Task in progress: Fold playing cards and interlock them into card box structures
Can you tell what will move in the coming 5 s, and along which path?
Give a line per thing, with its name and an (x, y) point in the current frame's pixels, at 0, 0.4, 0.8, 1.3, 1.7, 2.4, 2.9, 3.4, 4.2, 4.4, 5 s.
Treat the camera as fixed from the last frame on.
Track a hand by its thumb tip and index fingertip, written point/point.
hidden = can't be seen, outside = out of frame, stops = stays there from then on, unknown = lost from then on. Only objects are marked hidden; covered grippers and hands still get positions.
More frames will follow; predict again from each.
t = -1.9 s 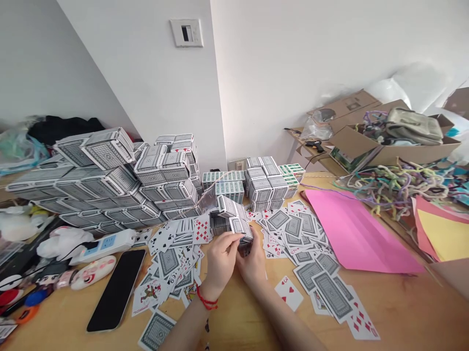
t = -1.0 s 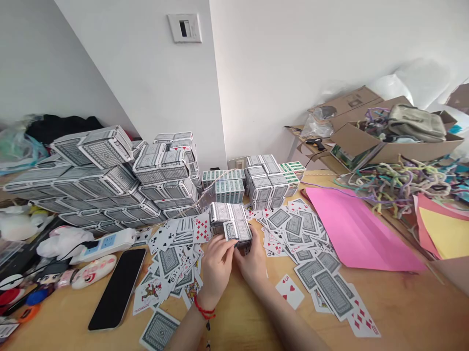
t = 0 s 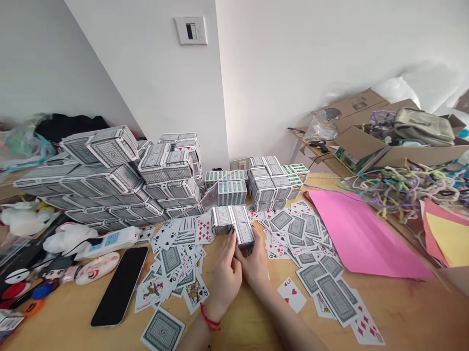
left hand: (231, 260)/(235, 233) (232, 260)/(235, 233) (237, 268)/(236, 237) (243, 266)/(235, 236) (240, 266)/(237, 239) (241, 266)/(240, 242) (245, 266)/(240, 239) (245, 265)/(240, 239) (246, 261)/(239, 239) (246, 264)/(241, 240) (245, 269)/(241, 241)
right hand: (238, 245)/(250, 228) (238, 245)/(251, 230) (239, 248)/(251, 230) (244, 248)/(253, 228) (242, 250)/(241, 232) (243, 249)/(256, 228) (244, 247)/(249, 230) (246, 248)/(252, 230) (249, 252)/(253, 230) (254, 244)/(251, 225) (243, 242)/(242, 234)

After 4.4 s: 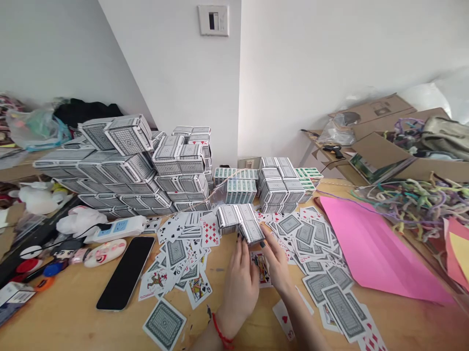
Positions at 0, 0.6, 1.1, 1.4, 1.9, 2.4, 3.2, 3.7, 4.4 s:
left hand: (251, 265)/(247, 240) (250, 269)/(248, 241) (248, 258)/(239, 231) (247, 247)/(242, 224) (244, 244)/(241, 226) (242, 246)/(244, 223) (241, 244)/(244, 222) (246, 239)/(243, 222) (249, 239)/(246, 222)
right hand: (262, 246)/(259, 226) (250, 242)/(249, 234) (252, 244)/(250, 240) (256, 244)/(252, 241) (257, 244)/(253, 242) (256, 245)/(253, 240) (252, 243)/(256, 231) stops

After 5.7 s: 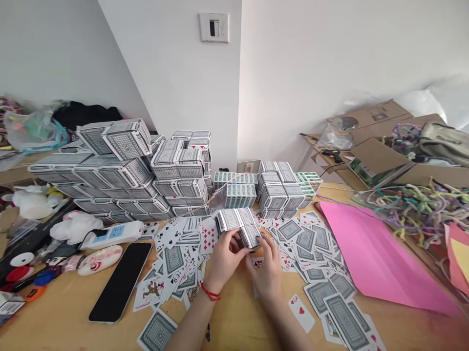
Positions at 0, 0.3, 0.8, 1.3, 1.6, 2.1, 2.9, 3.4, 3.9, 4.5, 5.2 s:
right hand: (254, 254)/(258, 240) (253, 254)/(258, 239) (255, 261)/(252, 239) (249, 243)/(246, 230) (249, 243)/(246, 232) (251, 243)/(246, 233) (252, 246)/(247, 234) (250, 248)/(246, 235) (248, 247)/(245, 237) (255, 253)/(262, 232) (250, 246)/(258, 230)

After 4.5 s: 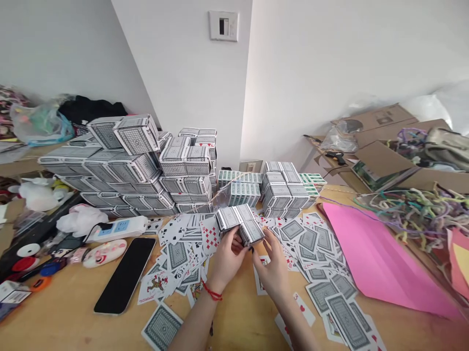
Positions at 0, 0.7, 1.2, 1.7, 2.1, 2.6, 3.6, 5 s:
L-shaped playing card box structure: (240, 220) (240, 220) (240, 220) (240, 219) (240, 219) (240, 219) (241, 219) (239, 235)
left hand: (245, 247)/(241, 226) (246, 244)/(239, 224) (246, 246)/(240, 226) (246, 249)/(239, 228) (247, 241)/(237, 227) (245, 238)/(238, 228) (244, 234)/(235, 228) (236, 243)/(234, 233)
right hand: (258, 251)/(266, 230) (254, 243)/(262, 228) (257, 243)/(256, 233) (256, 247)/(253, 232) (253, 246)/(257, 230) (253, 245)/(256, 232) (252, 243)/(264, 229) (258, 248)/(253, 229)

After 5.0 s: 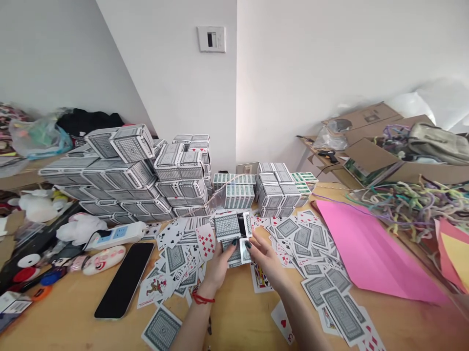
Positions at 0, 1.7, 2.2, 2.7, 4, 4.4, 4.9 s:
left hand: (231, 243)/(230, 234) (225, 246)/(230, 241) (224, 250)/(227, 244) (226, 247)/(230, 242) (231, 242)/(232, 231) (235, 246)/(237, 235) (246, 273)/(227, 222)
right hand: (252, 245)/(248, 229) (247, 250)/(247, 235) (249, 250)/(245, 234) (246, 251)/(244, 237) (243, 249)/(245, 242) (248, 244)/(249, 244) (255, 242)/(239, 250)

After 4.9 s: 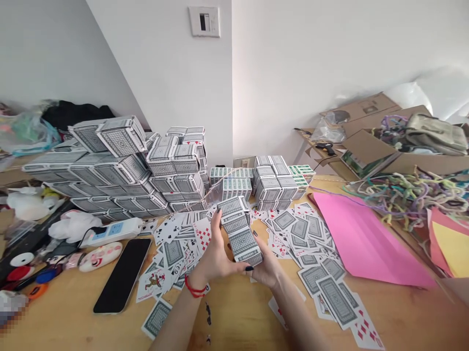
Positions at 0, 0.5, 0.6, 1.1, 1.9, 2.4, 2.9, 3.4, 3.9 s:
L-shaped playing card box structure: (239, 232) (234, 233) (239, 230) (239, 235) (237, 239) (242, 241) (236, 243) stops
left hand: (244, 266)/(224, 216) (238, 252)/(214, 222) (237, 259)/(216, 217) (225, 224)/(231, 212) (228, 226)/(234, 217) (231, 226)/(243, 227) (221, 223)/(223, 212) (217, 223)/(219, 213) (217, 224)/(219, 214)
right hand: (253, 235)/(237, 243) (258, 242)/(247, 228) (259, 249)/(257, 221) (254, 263)/(263, 228) (252, 248)/(257, 227) (257, 241)/(257, 228) (255, 244)/(256, 231) (243, 256)/(243, 233) (245, 254)/(245, 233)

